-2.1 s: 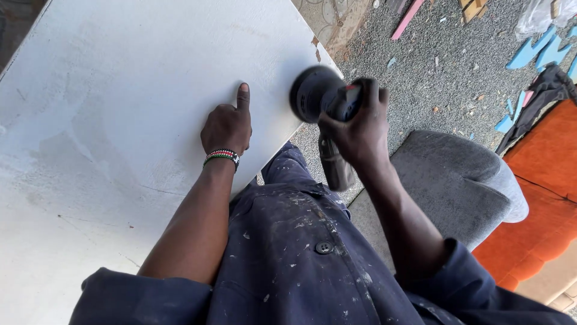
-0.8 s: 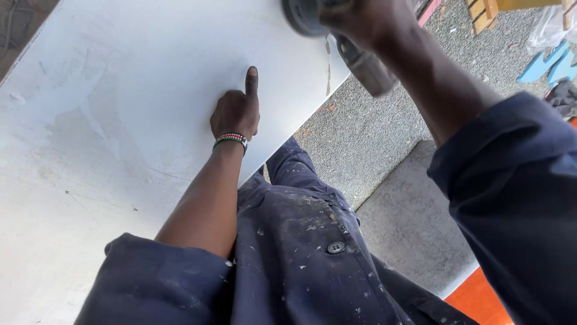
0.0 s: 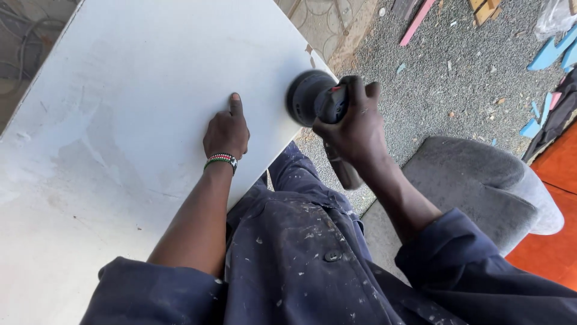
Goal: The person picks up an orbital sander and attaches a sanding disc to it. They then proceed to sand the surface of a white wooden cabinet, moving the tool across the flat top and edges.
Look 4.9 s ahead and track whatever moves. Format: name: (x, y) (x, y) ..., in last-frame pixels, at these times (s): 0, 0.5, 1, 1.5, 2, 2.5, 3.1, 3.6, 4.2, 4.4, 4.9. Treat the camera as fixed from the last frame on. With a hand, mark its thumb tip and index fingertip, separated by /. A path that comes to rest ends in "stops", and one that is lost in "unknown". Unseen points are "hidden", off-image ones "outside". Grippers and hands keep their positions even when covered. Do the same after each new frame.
dark orbital sander with dust bag: (323, 102) (292, 135) (334, 99) (301, 112) (322, 93) (321, 87) (310, 56) (275, 129) (319, 96) (301, 109) (282, 117)
left hand: (232, 94)/(246, 129) (231, 94)/(242, 127) (234, 94)/(246, 132) (236, 90)/(248, 135) (242, 90)/(247, 137) (243, 89)/(251, 130) (241, 92)/(249, 137) (284, 113)/(273, 113) (308, 80)/(314, 76) (290, 94)/(296, 84) (268, 103)/(274, 88)
right hand: (319, 126)/(340, 87) (290, 163)/(307, 127) (328, 120)/(354, 86) (297, 134)/(321, 99) (315, 115)/(342, 82) (318, 107)/(346, 73) (293, 76)/(327, 36) (250, 167)/(259, 125) (287, 123)/(302, 93) (271, 139)/(283, 107) (255, 150)/(262, 112)

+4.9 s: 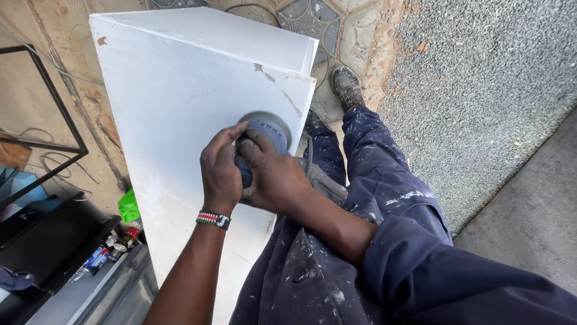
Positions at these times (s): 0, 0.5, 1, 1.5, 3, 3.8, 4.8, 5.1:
dark orbital sander with dust bag: (259, 146) (293, 105) (251, 134) (251, 101) (249, 107) (316, 100) (45, 17) (190, 31)
left hand: (232, 145)/(247, 119) (270, 92)/(287, 68) (218, 134)/(232, 113) (217, 91)/(233, 71) (218, 98)/(236, 83) (287, 60)/(302, 62) (145, 93)/(123, 97) (151, 91)/(127, 93)
right hand: (234, 191)/(238, 149) (264, 147)/(279, 101) (226, 183)/(225, 137) (217, 153)/(223, 95) (221, 160)/(222, 107) (280, 126)/(298, 79) (39, 17)/outside (199, 47)/outside

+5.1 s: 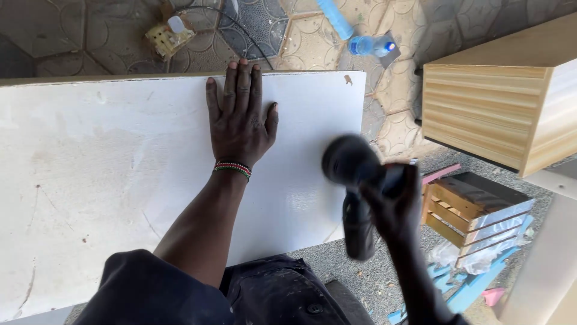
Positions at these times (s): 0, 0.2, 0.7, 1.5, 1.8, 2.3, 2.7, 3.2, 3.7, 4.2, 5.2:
dark orbital sander with dust bag: (366, 173) (360, 190) (389, 84) (376, 96) (307, 100) (377, 107) (318, 118) (379, 110) (380, 116) (370, 108) (318, 77)
left hand: (274, 103)/(256, 66) (275, 104)/(256, 69) (273, 101)/(259, 67) (219, 77)/(199, 85) (209, 76)/(197, 88) (210, 80)/(195, 88) (208, 83)/(187, 82) (210, 79)/(188, 80) (215, 78)/(190, 86) (218, 80)/(190, 84) (207, 80)/(196, 89)
right hand: (364, 188)/(388, 171) (357, 200)/(381, 185) (399, 78)/(422, 71) (386, 84)/(408, 85) (296, 105)/(334, 92) (379, 105)/(396, 106) (298, 125)/(334, 112) (383, 112)/(404, 104) (388, 115)/(411, 110) (379, 108)/(402, 100) (313, 78)/(347, 62)

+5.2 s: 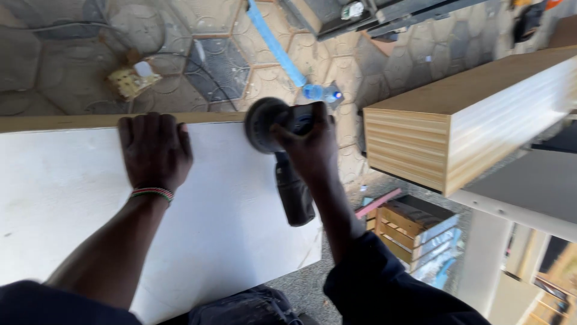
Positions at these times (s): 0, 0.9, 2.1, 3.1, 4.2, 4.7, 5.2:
dark orbital sander with dust bag: (283, 126) (217, 118) (317, 149) (322, 152) (326, 154) (323, 149) (328, 145)
left hand: (183, 127)/(172, 135) (133, 138)/(116, 113) (166, 140)/(141, 122) (169, 140)/(147, 123) stops
right hand: (280, 127)/(305, 115) (202, 103)/(228, 85) (322, 150)/(342, 142) (324, 158)/(345, 150) (331, 156)/(349, 153) (330, 152)/(347, 146) (334, 146)/(353, 141)

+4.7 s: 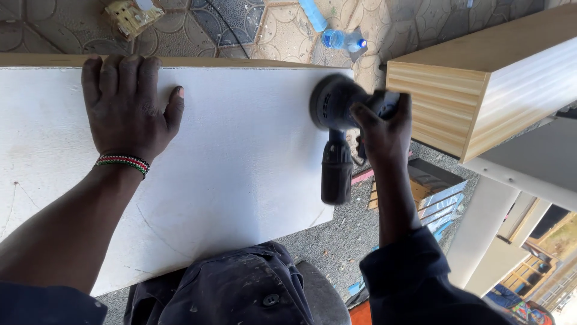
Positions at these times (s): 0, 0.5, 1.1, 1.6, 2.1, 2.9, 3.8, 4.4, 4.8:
dark orbital sander with dust bag: (350, 106) (355, 101) (344, 103) (266, 103) (336, 106) (343, 150) (301, 187) (201, 255) (260, 247)
left hand: (179, 86)/(154, 64) (182, 86)/(155, 66) (179, 83)/(155, 62) (171, 82)/(151, 52) (168, 83)/(151, 58) (169, 84)/(146, 60) (235, 208)/(229, 216) (136, 192)/(150, 232) (147, 195)/(150, 228)
right hand: (357, 109)/(377, 104) (362, 103)/(384, 98) (348, 106)/(371, 97) (250, 117)/(290, 98) (331, 120)/(361, 109) (336, 157)/(363, 151) (296, 194)/(325, 182) (182, 287)/(212, 246) (245, 265)/(274, 239)

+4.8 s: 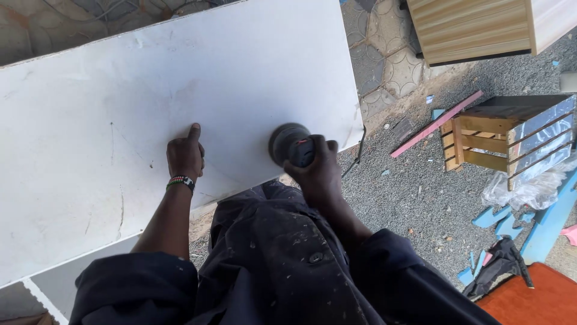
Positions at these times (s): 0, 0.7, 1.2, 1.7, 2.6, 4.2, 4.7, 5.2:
dark orbital sander with dust bag: (296, 149) (339, 152) (364, 112) (378, 87) (372, 126) hidden (330, 152) (355, 126)
left hand: (197, 125)/(206, 154) (289, 141)/(278, 161) (301, 149)/(280, 170) (303, 149)/(278, 170) (305, 148)/(286, 171) (288, 130)/(280, 167) (285, 126)/(277, 155) (282, 132)/(278, 170)
right hand: (286, 165)/(308, 142) (330, 159)/(355, 145) (366, 116)/(381, 106) (379, 92)/(396, 74) (374, 129)/(390, 118) unknown

